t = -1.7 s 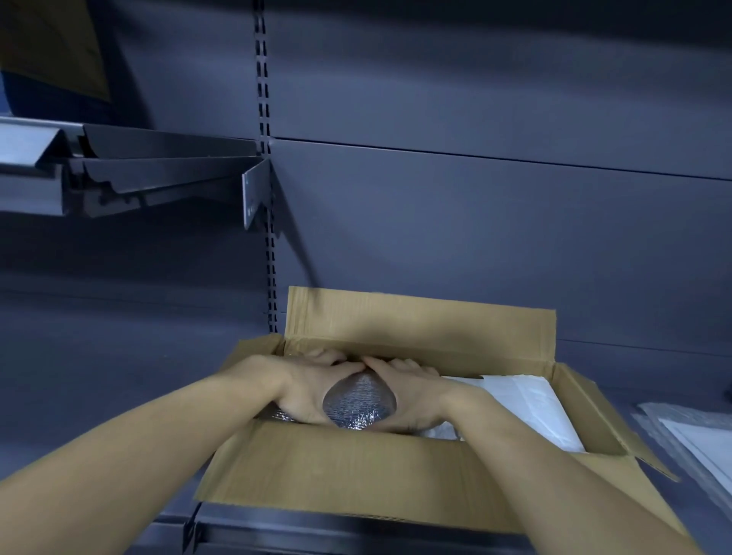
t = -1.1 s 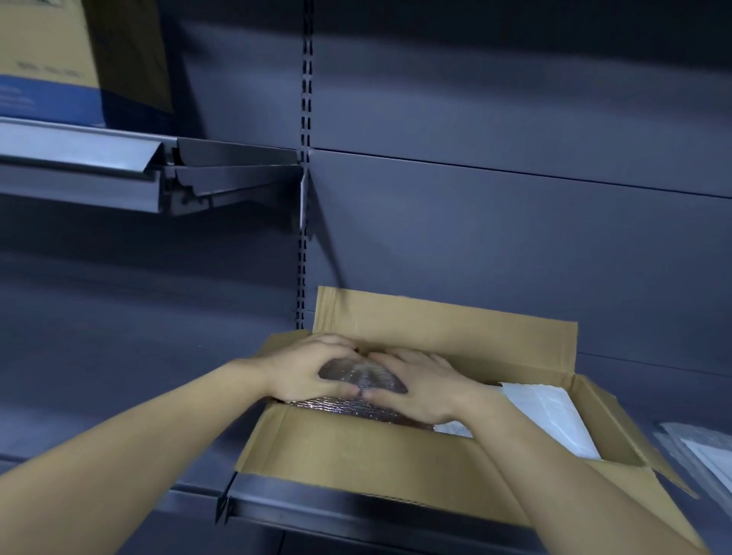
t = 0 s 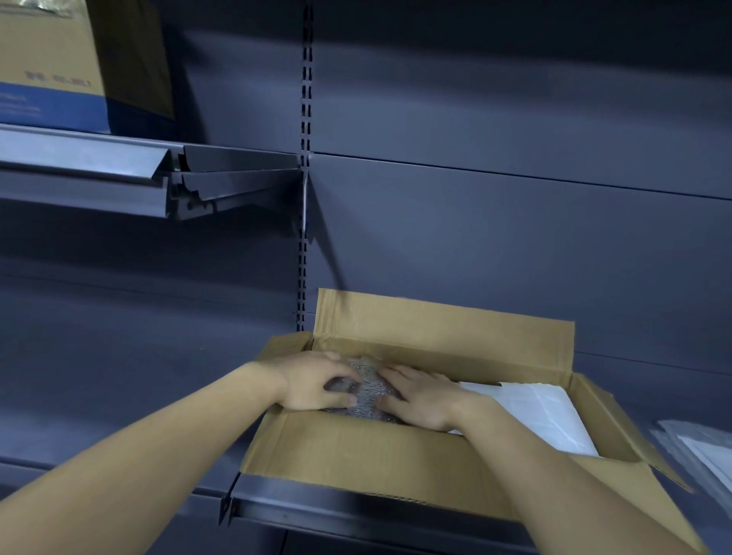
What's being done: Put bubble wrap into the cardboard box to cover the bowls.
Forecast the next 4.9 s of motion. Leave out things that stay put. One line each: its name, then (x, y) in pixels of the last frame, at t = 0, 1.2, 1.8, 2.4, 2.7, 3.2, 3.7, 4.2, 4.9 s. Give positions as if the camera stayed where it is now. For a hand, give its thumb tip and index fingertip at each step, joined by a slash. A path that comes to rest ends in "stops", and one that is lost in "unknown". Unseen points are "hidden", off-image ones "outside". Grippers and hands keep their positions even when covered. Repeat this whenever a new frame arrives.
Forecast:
silver foil cushioning sheet: (357, 391) (336, 379) stops
silver foil cushioning sheet: (713, 460) (713, 460) (713, 460) outside outside outside outside (553, 363) (449, 383)
left hand: (359, 398)/(364, 378) (533, 391)/(528, 386) outside outside outside outside outside (547, 351)/(553, 319) (430, 411)/(418, 347)
right hand: (375, 396)/(376, 365) (604, 403)/(597, 391) outside outside outside outside outside (656, 375)/(641, 349) (478, 407)/(487, 365)

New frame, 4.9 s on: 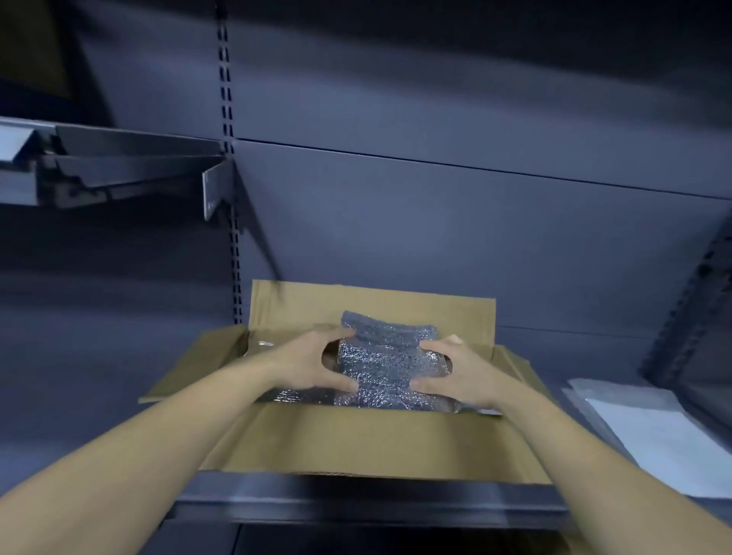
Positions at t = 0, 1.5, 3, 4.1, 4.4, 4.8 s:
silver foil cushioning sheet: (389, 364) (379, 390) (346, 387) (341, 381) stops
left hand: (361, 390)/(352, 331) (355, 421)/(380, 359) (341, 377)/(343, 357) (290, 340)/(283, 334) (291, 344)/(285, 345) (307, 359)/(308, 361)
right hand: (405, 382)/(417, 343) (394, 421)/(381, 355) (354, 402)/(349, 359) (364, 377)/(361, 350) (364, 385)/(359, 357) (362, 385)/(356, 360)

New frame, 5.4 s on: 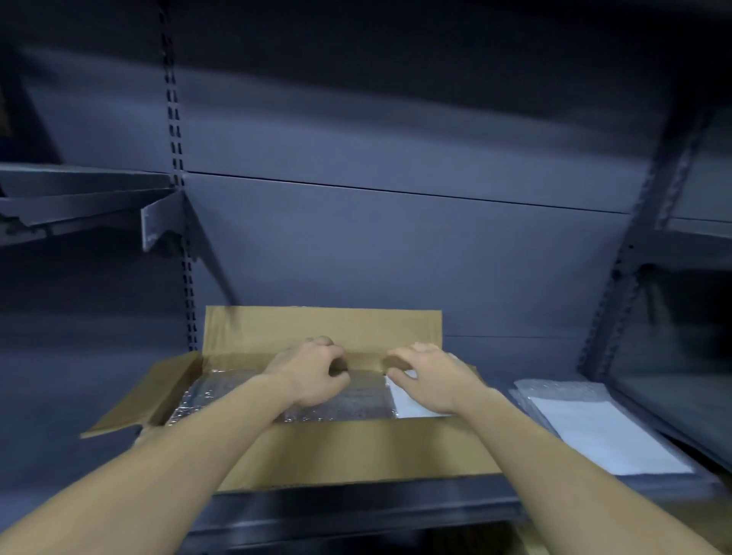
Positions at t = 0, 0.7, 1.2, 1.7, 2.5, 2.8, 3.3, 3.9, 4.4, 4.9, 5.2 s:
silver foil cushioning sheet: (606, 435) (606, 435) (606, 435) (599, 428) (592, 370) (530, 346) (422, 361) (386, 382) (385, 391) (391, 408) (390, 409)
left hand: (346, 374)/(350, 366) (550, 404)/(548, 387) (598, 468)/(602, 443) (595, 443)/(599, 446) (574, 336)/(573, 341) (504, 320)/(502, 319) (383, 342)/(392, 322) (369, 402)/(358, 374) (366, 425)/(379, 366) (365, 433)/(390, 375) (367, 432)/(390, 373)
right hand: (390, 365)/(388, 351) (618, 417)/(603, 398) (639, 479)/(620, 448) (630, 470)/(611, 455) (683, 380)/(709, 333) (608, 364)/(644, 321) (482, 349)/(469, 330) (422, 390)/(424, 362) (408, 414)/(392, 354) (407, 428)/(385, 372) (412, 429)/(390, 370)

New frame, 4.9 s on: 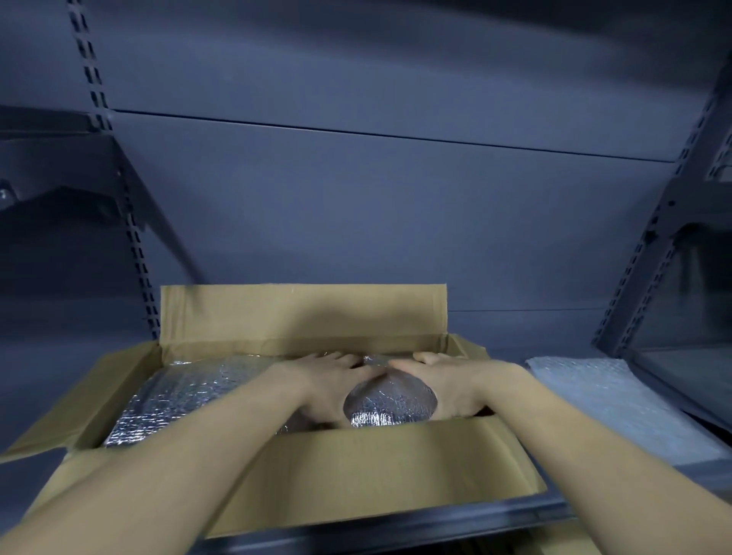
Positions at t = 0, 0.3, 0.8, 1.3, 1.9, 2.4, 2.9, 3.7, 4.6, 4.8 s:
silver foil cushioning sheet: (389, 397) (387, 397) (388, 398) (379, 393) (358, 394) (359, 393) (423, 387) stops
clear bubble wrap sheet: (623, 406) (623, 406) (623, 406) (623, 406) (623, 406) (623, 406) (623, 406) (623, 406) (656, 408) (659, 396)
left hand: (358, 433)/(388, 362) (360, 432)/(387, 360) (358, 430)/(383, 358) (345, 432)/(372, 362) (318, 397)/(320, 369) (281, 383)/(283, 369) (359, 378)/(359, 357) (616, 425)/(612, 411) (638, 395)/(640, 388) (626, 397)/(615, 386)
right hand: (407, 427)/(381, 359) (414, 427)/(387, 355) (413, 427)/(386, 355) (399, 405)/(392, 351) (388, 404)/(384, 357) (389, 402)/(385, 369) (449, 359)/(440, 340) (680, 454)/(662, 431) (697, 434)/(685, 418) (718, 402)/(710, 395)

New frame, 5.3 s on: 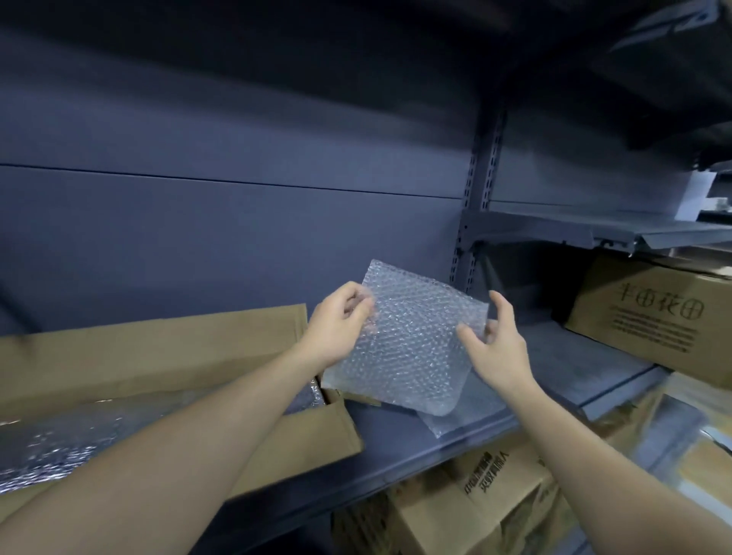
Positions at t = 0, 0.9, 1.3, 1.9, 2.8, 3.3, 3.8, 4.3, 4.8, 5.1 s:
clear bubble wrap sheet: (406, 338) (163, 363) (60, 415) (65, 432) (58, 438) (68, 442) (70, 445) (66, 442) (81, 444) (83, 447)
left hand: (371, 298)/(374, 307) (70, 309)/(76, 318) outside (27, 460)/(50, 412) outside/(32, 430) outside/(43, 428) outside/(42, 434) outside/(34, 435) (45, 426)/(57, 406) (45, 432)/(58, 408)
right hand: (460, 322)/(491, 289) (221, 318)/(242, 275) (129, 362)/(141, 322) (67, 422)/(74, 393) (63, 486)/(49, 420) (35, 483)/(53, 415) (70, 486)/(51, 424) (69, 478)/(71, 423) (70, 421)/(93, 401) (68, 428)/(95, 405)

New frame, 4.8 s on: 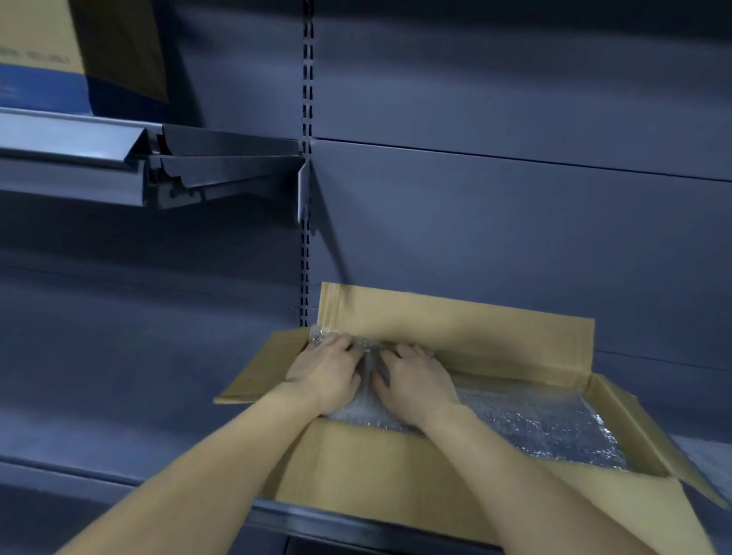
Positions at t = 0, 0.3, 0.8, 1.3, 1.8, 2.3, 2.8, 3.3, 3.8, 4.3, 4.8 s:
left hand: (356, 365)/(359, 350) (354, 369)/(357, 351) (357, 369)/(361, 346) (363, 368)/(361, 350) (364, 367)/(363, 349) (355, 360)/(362, 350) (326, 412)/(350, 374) (346, 388)/(347, 365) (349, 385)/(359, 360) (357, 387)/(353, 358) (367, 372)/(367, 341)
right hand: (373, 368)/(381, 355) (370, 374)/(381, 358) (371, 374)/(380, 357) (367, 374)/(383, 359) (366, 375)/(382, 365) (377, 356)/(382, 348) (392, 417)/(373, 363) (381, 378)/(383, 345) (362, 393)/(364, 360) (362, 393)/(369, 357) (392, 365)/(388, 345)

